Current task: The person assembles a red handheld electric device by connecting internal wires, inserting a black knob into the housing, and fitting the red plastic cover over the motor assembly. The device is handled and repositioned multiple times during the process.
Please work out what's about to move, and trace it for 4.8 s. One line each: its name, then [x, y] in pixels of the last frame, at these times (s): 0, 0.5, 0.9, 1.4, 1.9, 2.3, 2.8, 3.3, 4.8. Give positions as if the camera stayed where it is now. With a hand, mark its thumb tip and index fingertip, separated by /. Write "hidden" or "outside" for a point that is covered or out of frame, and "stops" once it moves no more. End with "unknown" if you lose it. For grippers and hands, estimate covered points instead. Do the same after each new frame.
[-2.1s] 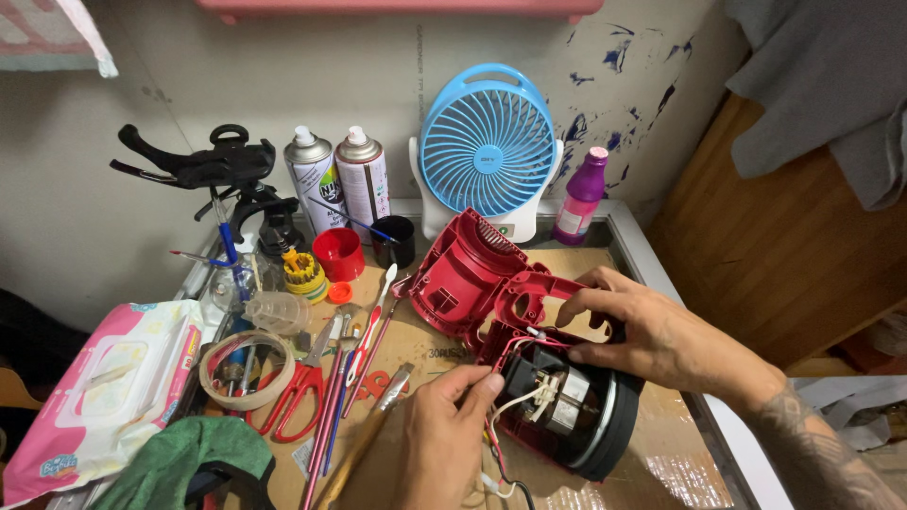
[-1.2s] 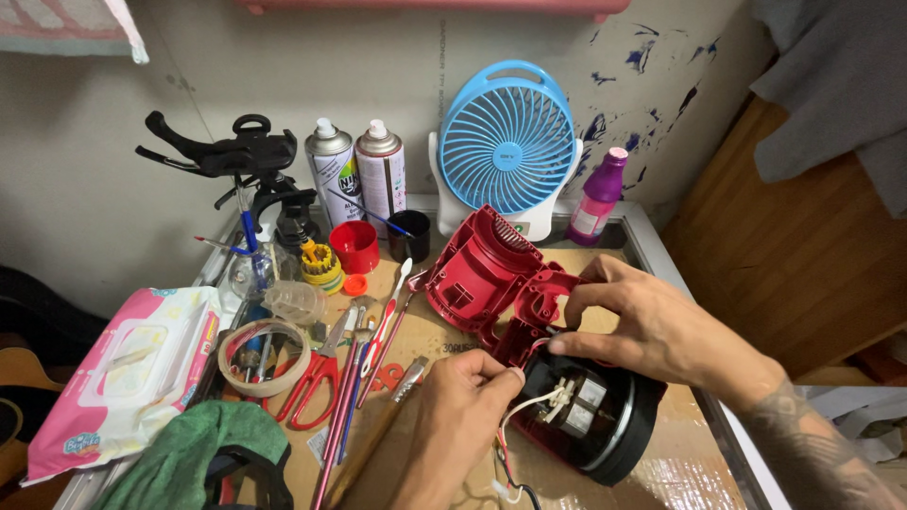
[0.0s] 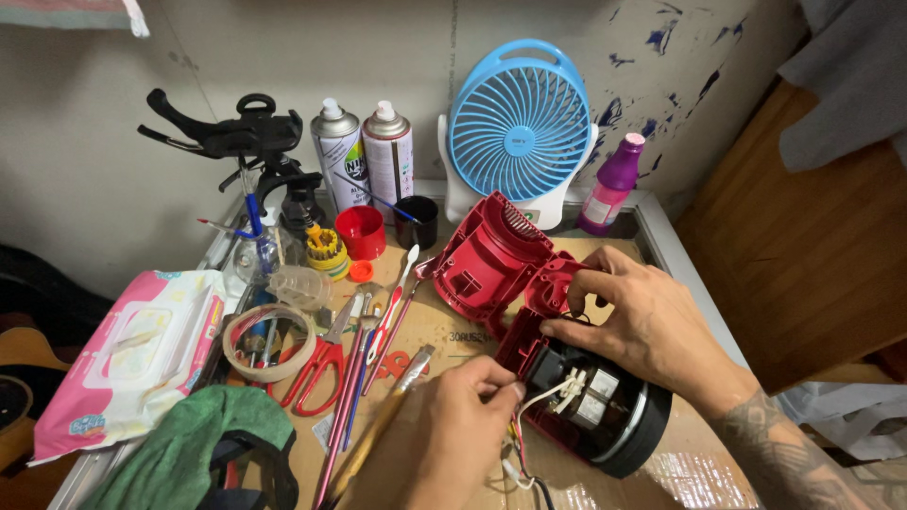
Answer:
left hand: [518, 386]/[508, 380] [513, 391]/[503, 388] [514, 337]/[502, 337] [551, 330]/[537, 319] [546, 334]/[525, 305] [552, 328]/[528, 299] [554, 311]/[546, 299] [551, 324]/[551, 309] [551, 322]/[539, 307]
right hand: [549, 332]/[579, 303] [543, 332]/[566, 295] [583, 326]/[572, 311] [582, 340]/[573, 324] [587, 346]/[575, 327] [586, 346]/[573, 320] [586, 349]/[582, 331] [597, 356]/[584, 331] [584, 330]/[585, 323]

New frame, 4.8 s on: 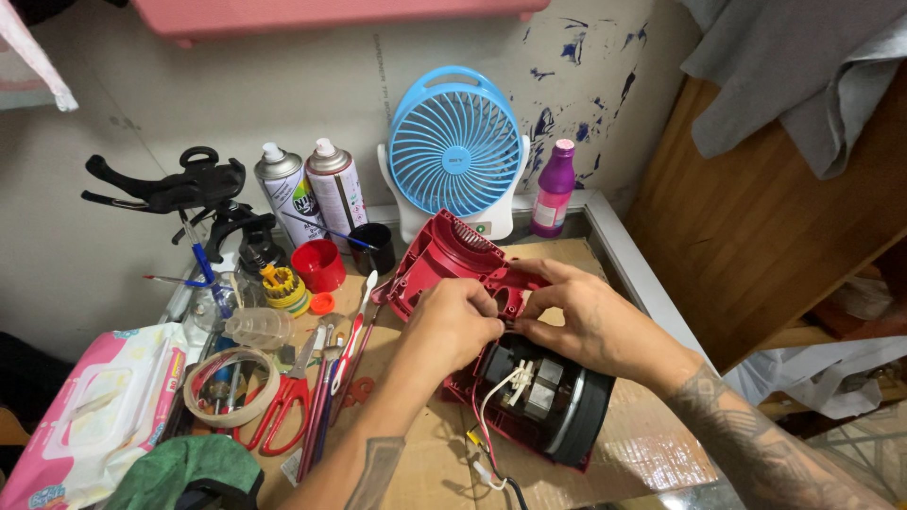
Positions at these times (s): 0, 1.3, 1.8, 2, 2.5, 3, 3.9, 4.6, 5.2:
red device housing with motor: [536, 382] [533, 384] [534, 394] [529, 395] [540, 396] [542, 397] [547, 398] [551, 399] [556, 397]
black switch knob: hidden hidden hidden hidden [588, 328] [590, 328] hidden [614, 330] [611, 325]
left hand: [498, 329]/[487, 316] [501, 338]/[486, 330] [507, 352]/[490, 307] [492, 356]/[481, 268] [507, 368]/[501, 291] [509, 371]/[508, 295] [524, 361]/[511, 292] [538, 363]/[538, 282] [545, 362]/[552, 294]
right hand: [523, 333]/[525, 326] [527, 342]/[525, 331] [518, 343]/[510, 302] [517, 348]/[507, 299] [573, 368]/[557, 286] [578, 365]/[567, 336] [595, 364]/[592, 354] [623, 355]/[585, 326] [620, 340]/[603, 320]

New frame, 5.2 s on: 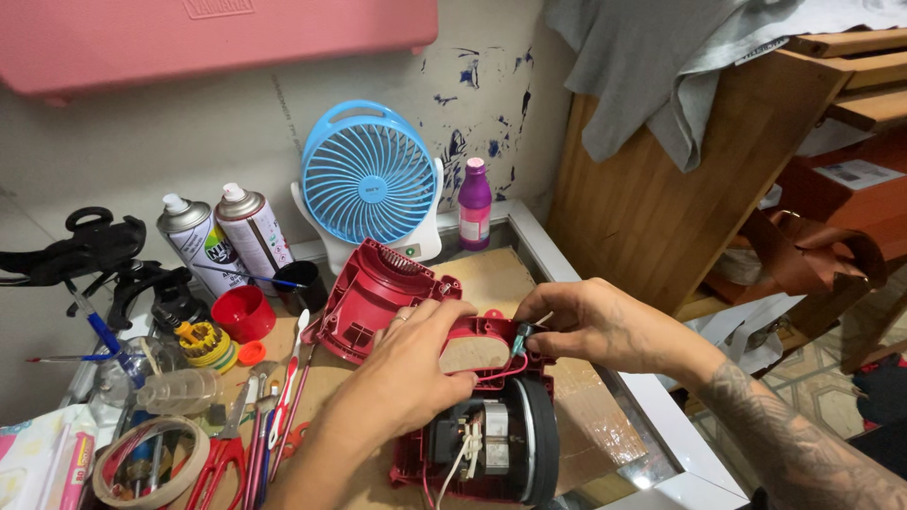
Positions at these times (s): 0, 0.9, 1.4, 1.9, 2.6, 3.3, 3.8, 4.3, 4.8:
left hand: [467, 381]/[467, 313] [498, 377]/[478, 304] [506, 379]/[478, 311] [519, 361]/[477, 313] [516, 357]/[484, 314] [499, 381]/[482, 313] [487, 381]/[476, 315] [495, 385]/[480, 315] [488, 380]/[479, 317]
right hand: [531, 347]/[516, 330] [530, 342]/[513, 322] [531, 347]/[526, 326] [529, 344]/[521, 318] [524, 333]/[503, 309] [520, 332]/[512, 329] [517, 329]/[511, 328] [517, 360]/[508, 319] [510, 363]/[514, 329]

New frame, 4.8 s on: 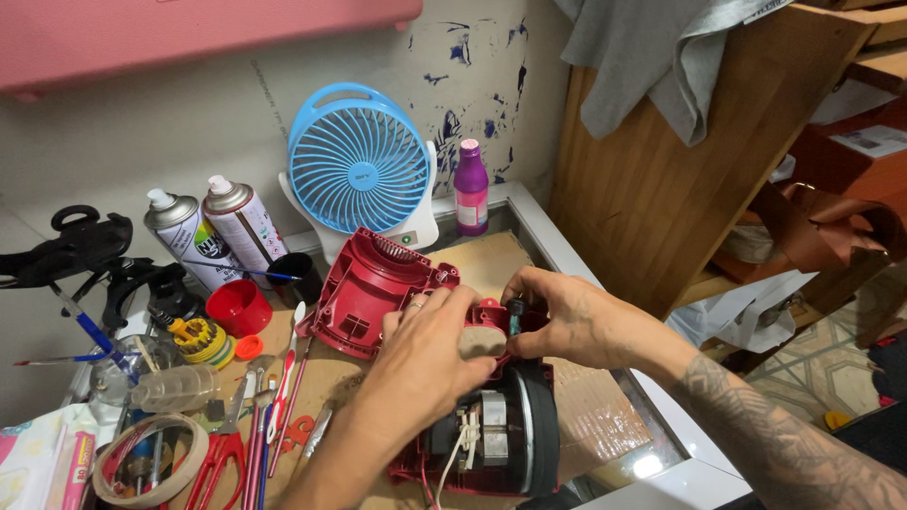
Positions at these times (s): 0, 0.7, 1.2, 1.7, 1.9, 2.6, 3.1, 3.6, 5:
left hand: [484, 366]/[475, 302] [447, 371]/[488, 299] [427, 391]/[431, 288] [428, 384]/[432, 297] [432, 385]/[437, 298] [515, 329]/[484, 304] [508, 327]/[479, 301] [508, 317]/[478, 301] [498, 340]/[486, 305]
right hand: [507, 349]/[511, 314] [514, 352]/[508, 308] [512, 347]/[510, 312] [507, 346]/[510, 310] [513, 347]/[500, 288] [522, 309]/[516, 312] [535, 309]/[513, 295] [525, 313]/[505, 306] [516, 319]/[508, 312]

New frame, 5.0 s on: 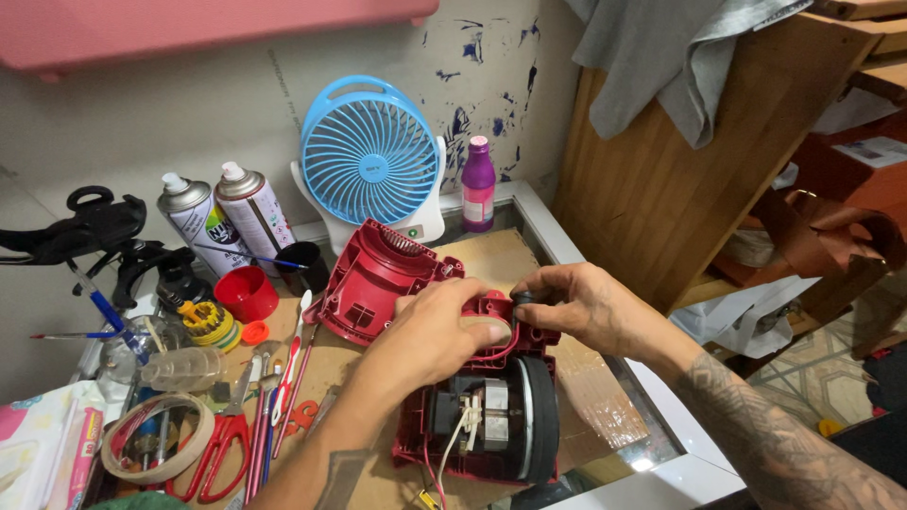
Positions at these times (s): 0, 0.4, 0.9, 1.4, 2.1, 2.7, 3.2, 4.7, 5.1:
red device housing with motor: [480, 395] [481, 396] [480, 394] [481, 394] [479, 398] [483, 401] [482, 399] [496, 387] [497, 387]
left hand: [502, 333]/[491, 299] [510, 339]/[482, 298] [508, 341]/[482, 294] [503, 340]/[486, 293] [510, 342]/[489, 298] [514, 342]/[486, 301] [513, 343]/[492, 298] [521, 335]/[504, 291] [525, 339]/[511, 296]
right hand: [520, 313]/[511, 306] [518, 313]/[512, 306] [514, 323]/[514, 300] [519, 326]/[518, 305] [510, 318]/[510, 302] [527, 308]/[517, 295] [522, 310]/[513, 303] [544, 318]/[519, 297] [546, 305]/[532, 296]

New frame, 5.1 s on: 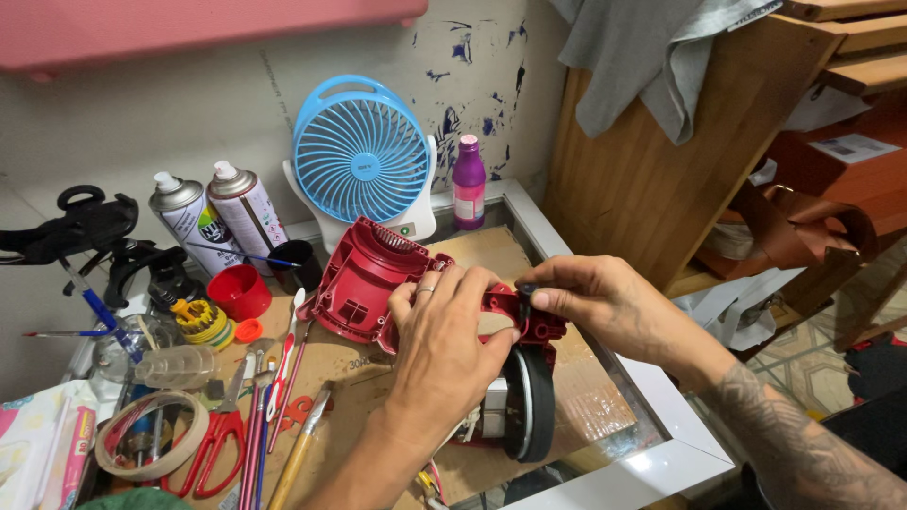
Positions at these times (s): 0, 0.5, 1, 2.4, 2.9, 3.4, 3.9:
left hand: [514, 332]/[501, 290] [512, 329]/[500, 285] [525, 315]/[493, 284] [530, 288]/[537, 273] [531, 293]/[535, 280] [532, 295]/[532, 283] [533, 303]/[530, 279]

